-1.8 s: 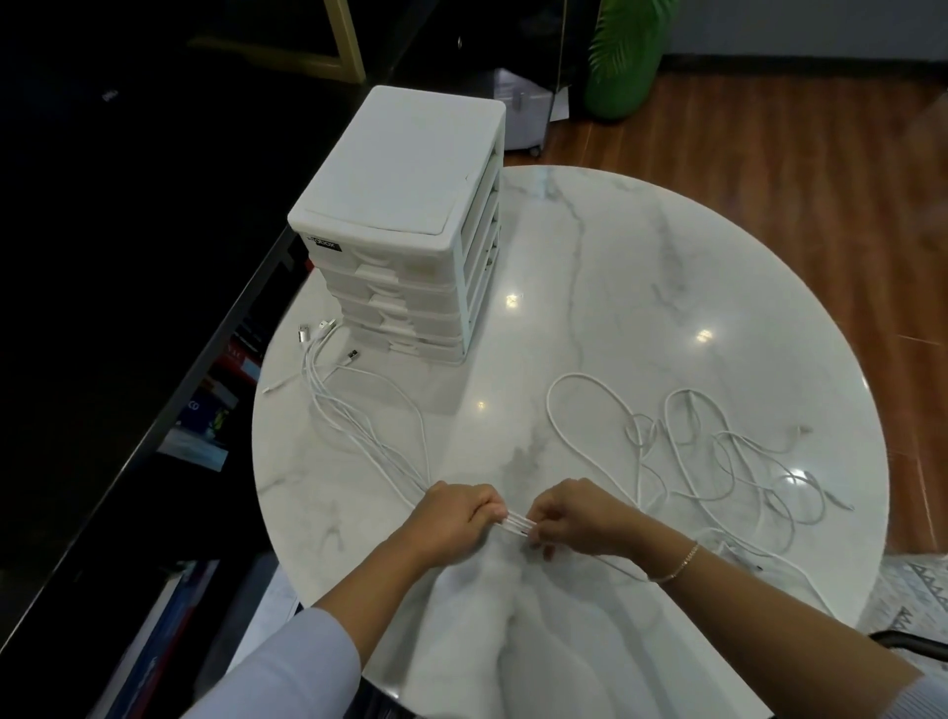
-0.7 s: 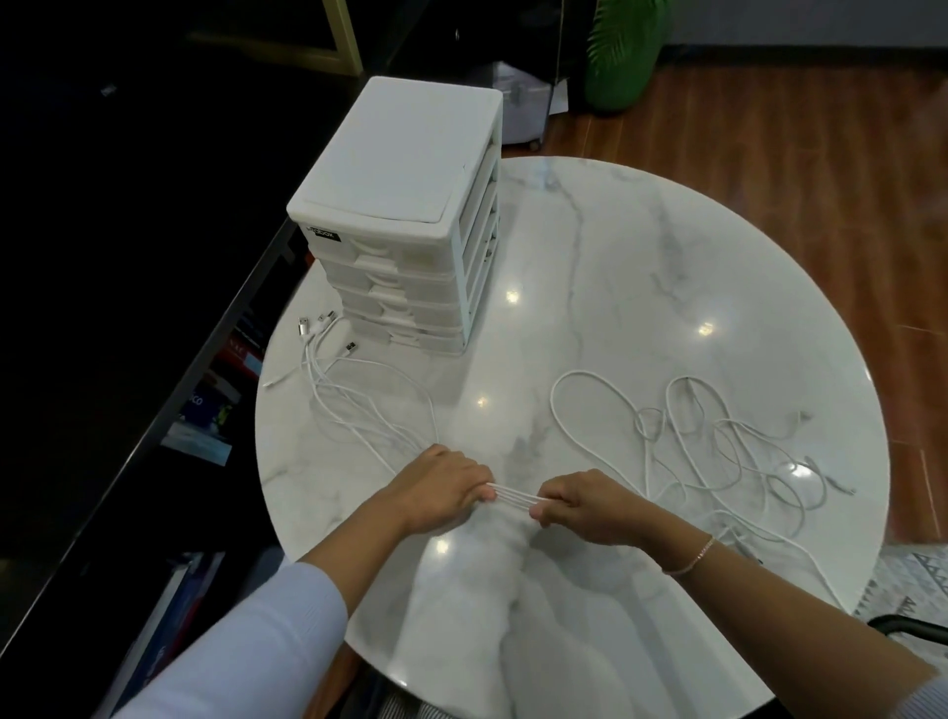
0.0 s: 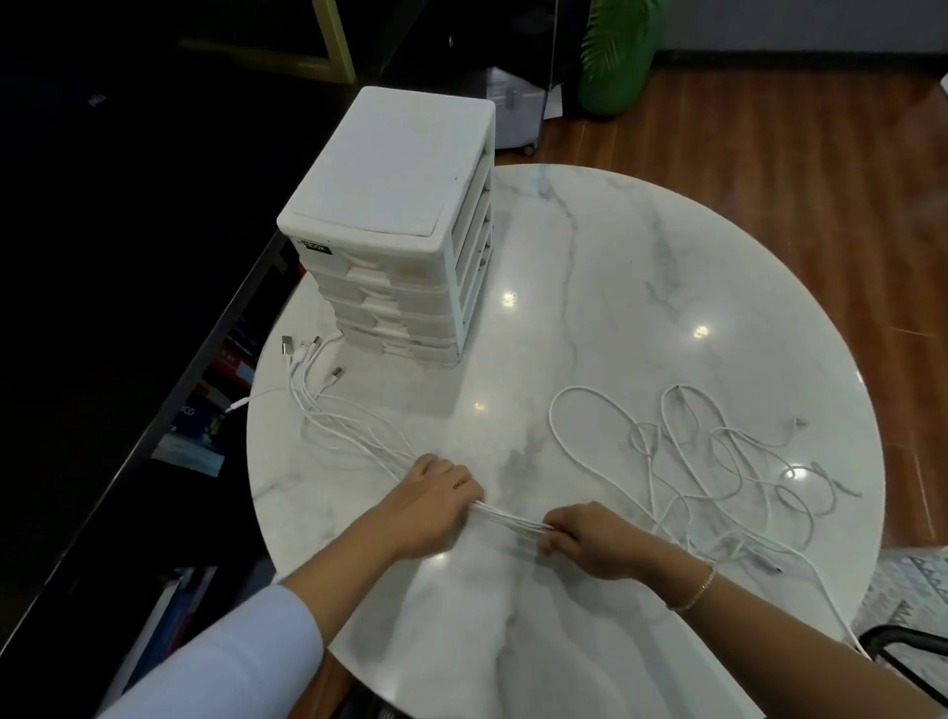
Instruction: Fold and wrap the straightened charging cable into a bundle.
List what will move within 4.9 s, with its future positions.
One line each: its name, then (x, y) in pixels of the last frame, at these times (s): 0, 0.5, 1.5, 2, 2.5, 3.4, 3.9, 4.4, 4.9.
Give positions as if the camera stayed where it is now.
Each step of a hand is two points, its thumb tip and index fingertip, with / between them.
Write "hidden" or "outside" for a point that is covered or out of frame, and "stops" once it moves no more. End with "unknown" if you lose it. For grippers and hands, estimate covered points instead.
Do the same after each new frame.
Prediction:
bunch of white charging cables: (511, 519) (552, 517) (504, 514) (482, 509) (484, 514) (556, 510) stops
left hand: (456, 511)/(474, 505) (545, 517)/(540, 518) (314, 395)/(284, 385) (308, 372)/(331, 350) (375, 368)/(373, 352) (545, 524)/(516, 524) (537, 507)/(501, 539) stops
right hand: (538, 528)/(542, 542) (553, 514)/(555, 524) (516, 508)/(524, 510) (501, 505)/(514, 510) (495, 516)/(508, 520) (650, 437)/(630, 436) (704, 341)/(687, 321) (687, 406)/(723, 350) (786, 446)/(792, 445)

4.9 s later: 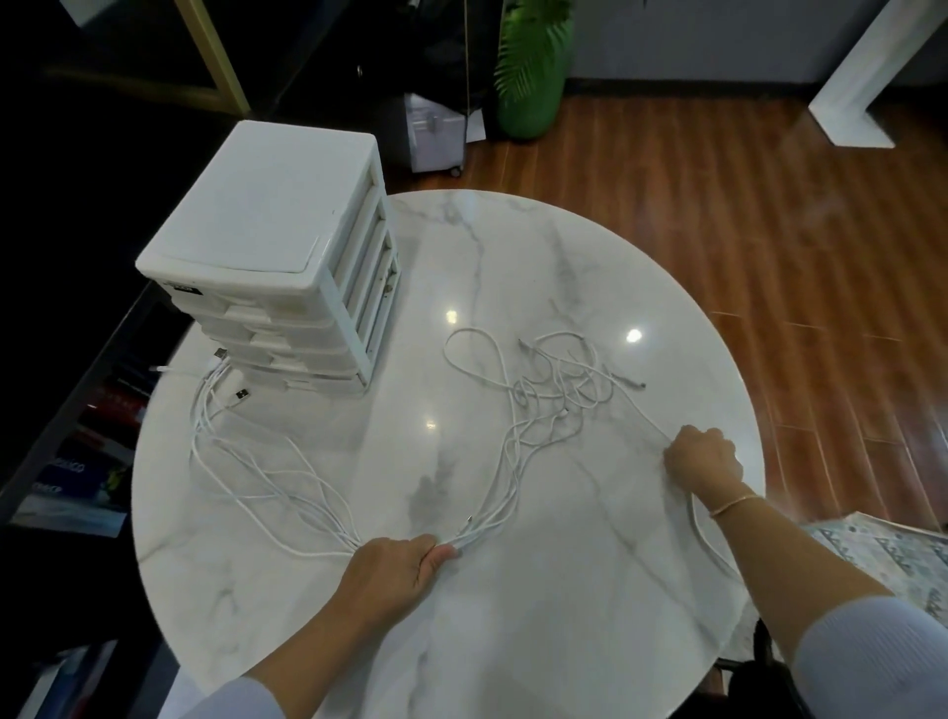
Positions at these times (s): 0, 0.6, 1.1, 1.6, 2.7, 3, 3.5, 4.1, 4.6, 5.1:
left hand: (445, 532)/(415, 569) (448, 533)/(414, 570) (448, 531)/(410, 572) (433, 552)/(423, 547) (446, 558)/(429, 556) (431, 563)/(417, 560) (428, 561)/(424, 549) (437, 557)/(422, 547) (438, 566)/(432, 545) (438, 563)/(431, 544)
right hand: (678, 447)/(685, 444) (634, 138)/(638, 133) (582, 314)/(575, 309) (495, 519)/(475, 509) (507, 533)/(491, 537) (561, 435)/(550, 443) (612, 360)/(602, 343) (479, 531)/(492, 537) (516, 511)/(503, 518) (559, 458)/(544, 467)

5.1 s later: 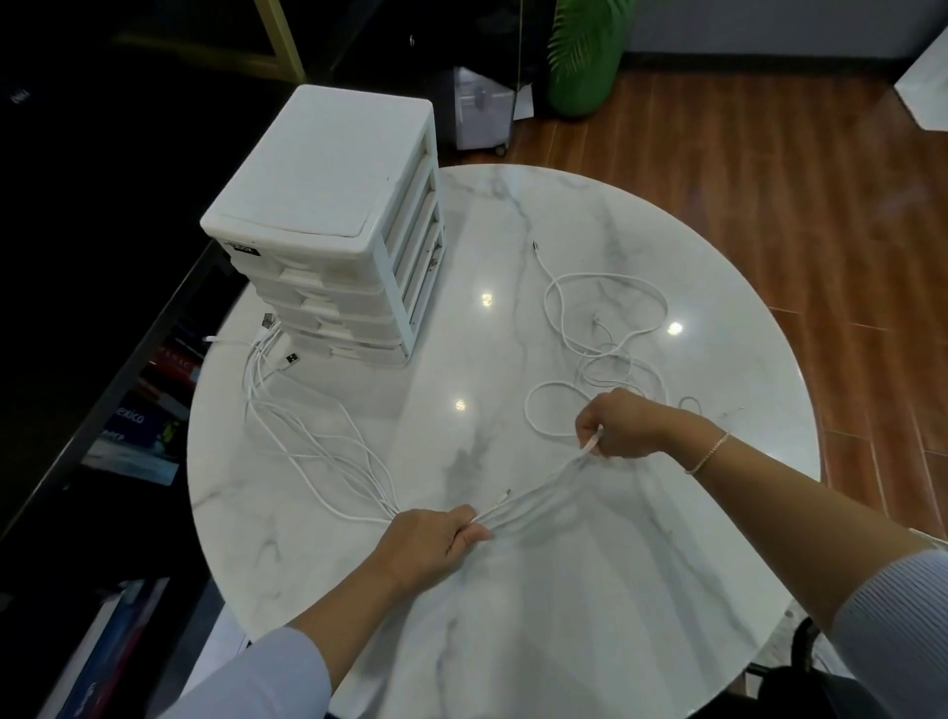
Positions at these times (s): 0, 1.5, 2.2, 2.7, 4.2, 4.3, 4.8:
bunch of white charging cables: (504, 510) (502, 518) (499, 510) (498, 510) (486, 517) (485, 515) (493, 506)
left hand: (476, 534)/(465, 516) (476, 538)/(465, 520) (485, 521)/(461, 518) (475, 530)/(464, 515) (484, 521)/(466, 533) (482, 518)/(469, 533) (488, 509)/(471, 529)
right hand: (600, 442)/(584, 450) (581, 500)/(565, 482) (634, 322)/(660, 317) (664, 284)/(663, 302) (494, 517)/(505, 525) (493, 515)/(507, 526) (494, 505)/(512, 516)

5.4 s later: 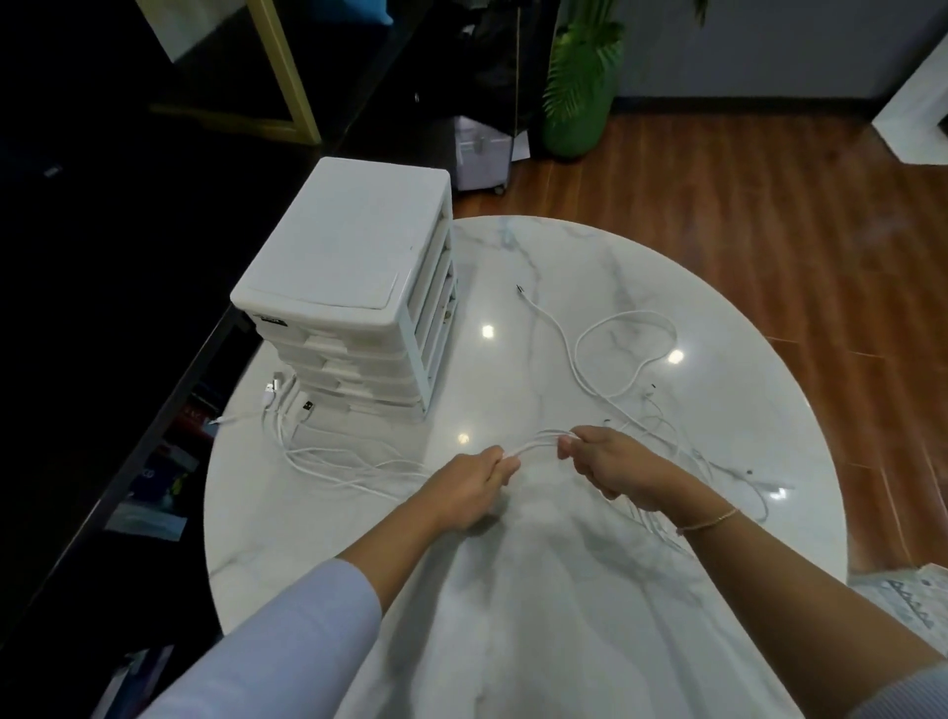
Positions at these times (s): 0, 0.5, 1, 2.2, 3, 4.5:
bunch of white charging cables: (536, 440) (529, 370) (499, 346) (532, 362) (518, 367) (530, 390)
left hand: (516, 454)/(505, 480) (488, 414)/(470, 428) (483, 385)/(447, 377) (525, 338)/(539, 350) (509, 339)/(521, 349) (527, 368)/(538, 374)
right hand: (558, 433)/(558, 460) (569, 363)/(553, 377) (530, 358)/(523, 378) (524, 378)/(518, 386) (547, 483)/(560, 520) (523, 416)/(516, 413)

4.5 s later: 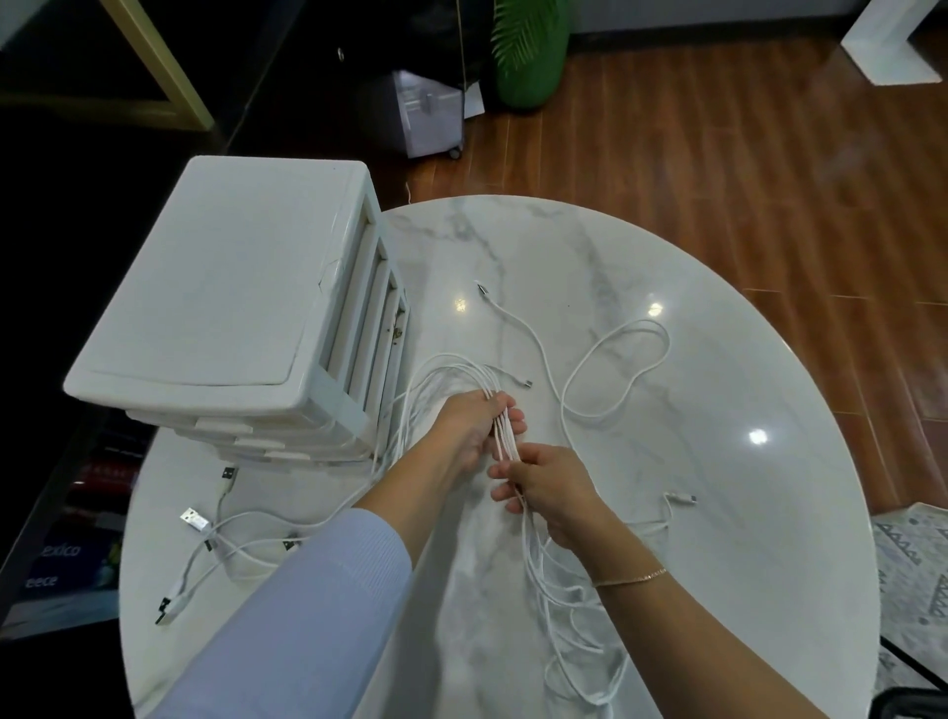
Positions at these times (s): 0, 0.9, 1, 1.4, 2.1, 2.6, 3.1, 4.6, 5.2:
bunch of white charging cables: (504, 427) (509, 429) (509, 430) (511, 432) (506, 448) (516, 453) (506, 476) (492, 478) (489, 490)
left hand: (499, 396)/(512, 406) (511, 395)/(517, 399) (508, 391)/(516, 400) (499, 399)/(507, 406) (497, 416)/(507, 422) (508, 405)/(519, 428) (507, 416)/(508, 424) (490, 419)/(492, 426) (490, 426)/(483, 424)
right hand: (499, 463)/(489, 462) (525, 444)/(505, 456) (523, 447)/(505, 461) (519, 455)/(510, 469) (511, 466)/(500, 491) (526, 499)/(505, 512) (504, 557)/(504, 573) (736, 519)/(749, 465) (751, 546)/(699, 487)

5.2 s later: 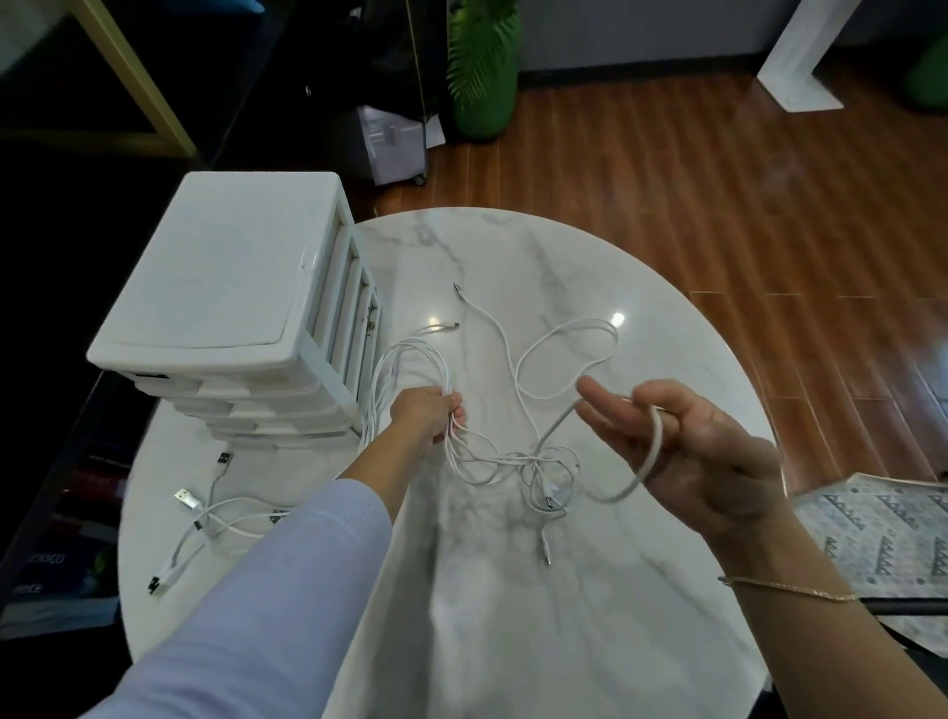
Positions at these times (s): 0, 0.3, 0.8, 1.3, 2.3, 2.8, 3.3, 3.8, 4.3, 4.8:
left hand: (457, 399)/(452, 401) (455, 401)/(455, 403) (459, 387)/(459, 386) (452, 381)/(454, 377) (439, 376)/(445, 376) (427, 373)/(435, 373) (448, 377)/(450, 376) (449, 376)/(445, 377) (457, 381)/(460, 383) (464, 392)/(470, 396)
right hand: (632, 415)/(595, 378) (606, 433)/(600, 428) (521, 502)/(501, 502) (578, 559)/(528, 615) (590, 592)/(608, 605) (622, 699)/(634, 696) (496, 508)/(533, 430) (534, 656)/(531, 646) (524, 630)/(532, 510) (450, 402)/(446, 422)

